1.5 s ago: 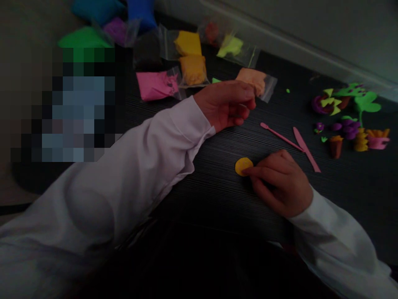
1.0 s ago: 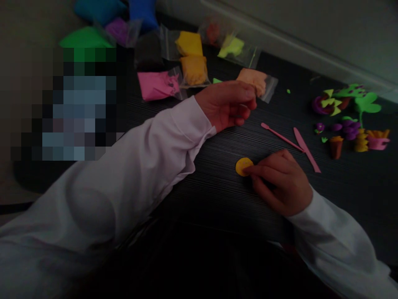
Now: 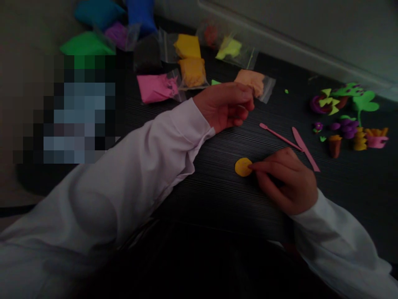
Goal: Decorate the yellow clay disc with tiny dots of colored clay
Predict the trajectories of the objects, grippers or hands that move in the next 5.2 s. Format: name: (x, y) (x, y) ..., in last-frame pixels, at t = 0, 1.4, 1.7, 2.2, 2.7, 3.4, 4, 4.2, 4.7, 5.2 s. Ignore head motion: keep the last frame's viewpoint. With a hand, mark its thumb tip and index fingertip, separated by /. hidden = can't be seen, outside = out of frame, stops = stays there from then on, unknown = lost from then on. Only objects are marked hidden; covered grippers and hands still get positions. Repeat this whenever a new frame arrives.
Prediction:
left hand: (252, 93)/(249, 101) (255, 132)/(253, 132) (256, 133)/(254, 132) (258, 131)/(253, 132) (257, 131)/(252, 132) (261, 133)/(255, 129) (263, 129)/(257, 124) (262, 128)/(255, 125) (259, 100)/(252, 112) (262, 107)/(254, 119)
right hand: (261, 176)/(250, 169) (268, 140)/(263, 131) (267, 139)/(263, 133) (268, 135)/(263, 134) (272, 135)/(269, 134) (277, 131)/(268, 127) (325, 117)/(319, 116) (319, 119)/(314, 117) (313, 121)/(309, 118) (300, 124)/(291, 121)

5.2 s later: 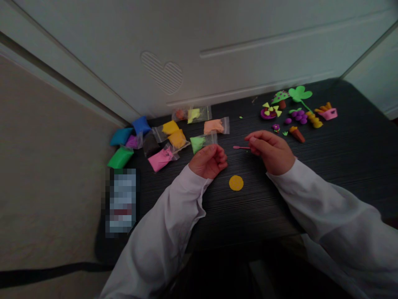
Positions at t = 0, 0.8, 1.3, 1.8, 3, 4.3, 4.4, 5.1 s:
left hand: (217, 147)/(219, 152) (225, 157)/(226, 159) (229, 159)/(231, 157) (227, 149)/(238, 151) (219, 144)/(227, 144) (218, 143)/(227, 144) (218, 143)/(228, 144) (218, 139)/(228, 144)
right hand: (250, 139)/(246, 139) (245, 152)/(241, 146) (237, 164)/(233, 153) (241, 156)/(237, 153) (240, 177)/(236, 174) (247, 168)/(243, 166) (242, 175)/(237, 173) (240, 183)/(231, 180)

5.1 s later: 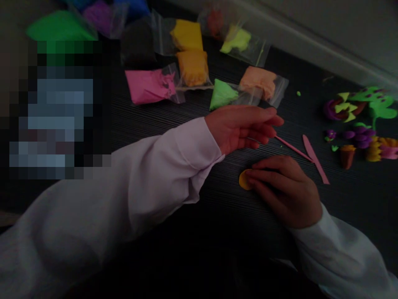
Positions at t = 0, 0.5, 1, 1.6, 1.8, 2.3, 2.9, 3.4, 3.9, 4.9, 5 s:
tiny bit of clay: hidden hidden hidden hidden hidden hidden hidden (280, 138) (278, 145) (288, 146) (289, 146)
left hand: (274, 107)/(281, 125) (278, 105)/(282, 126) (277, 106)/(283, 126) (276, 106)/(283, 127) (277, 106)/(283, 127) (273, 106)/(282, 123) (272, 115)/(280, 126) (280, 145)/(280, 138) (277, 148)/(274, 146) (284, 149)/(271, 147) (283, 150)/(271, 147)
right hand: (255, 184)/(247, 174) (257, 190)/(249, 176) (255, 191)/(246, 176) (264, 191)/(253, 178) (270, 186)/(263, 174) (291, 156)/(292, 147) (285, 148)/(284, 145) (282, 152)/(278, 145) (282, 155)/(283, 147) (291, 158)/(288, 147) (292, 158)/(288, 147)

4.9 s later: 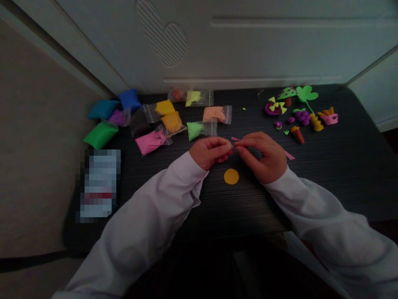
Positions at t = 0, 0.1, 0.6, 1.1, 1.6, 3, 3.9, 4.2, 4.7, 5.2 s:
tiny bit of clay: (236, 145) (236, 145) (232, 148) (236, 148) (241, 149) hidden (240, 172) (240, 166) (241, 157) (242, 156)
left hand: (234, 148)/(231, 149) (233, 149)/(231, 149) (233, 150)/(233, 149) (233, 146)/(234, 148) (231, 145)/(234, 147) (231, 145)/(233, 146) (229, 143)/(233, 145) stops
right hand: (241, 152)/(235, 146) (242, 151)/(236, 146) (237, 154)/(232, 147) (241, 153)/(237, 148) (244, 153)/(244, 151) (267, 143)/(263, 151) (246, 174)/(240, 171) (246, 169)/(241, 167) (244, 160)/(242, 159) (244, 158)/(243, 158)

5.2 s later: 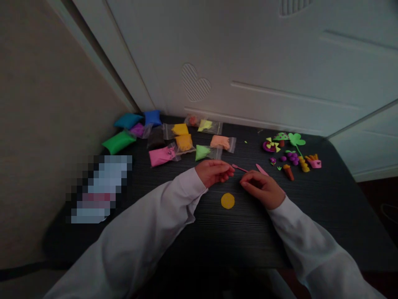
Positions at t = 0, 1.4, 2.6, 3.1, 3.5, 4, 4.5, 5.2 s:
tiny bit of clay: (241, 183) (240, 186) (239, 192) (238, 196) (238, 200) (238, 200) (237, 202) hidden
right hand: (243, 185)/(241, 184) (243, 191)/(241, 189) (242, 197)/(239, 193) (243, 199)/(240, 196) (244, 202)/(239, 200) (243, 204)/(239, 199) (242, 203)/(240, 201) (261, 180)/(261, 186)

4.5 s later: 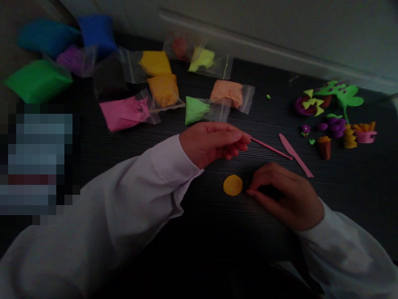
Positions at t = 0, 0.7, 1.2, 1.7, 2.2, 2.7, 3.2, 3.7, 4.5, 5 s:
left hand: (242, 133)/(250, 142) (242, 134)/(249, 142) (243, 134)/(249, 142) (242, 133)/(248, 144) (240, 134)/(248, 143) (238, 134)/(245, 137) (216, 128)/(218, 116) (211, 139)/(213, 119) (228, 151)/(232, 144) (222, 142)/(225, 139)
right hand: (254, 194)/(251, 190) (300, 167)/(293, 175) (305, 166)/(297, 175) (258, 191)/(255, 189) (266, 187)/(262, 185) (267, 176)/(266, 172) (275, 159)/(270, 157) (261, 174)/(255, 168) (255, 182)/(248, 176) (256, 181)/(249, 178)

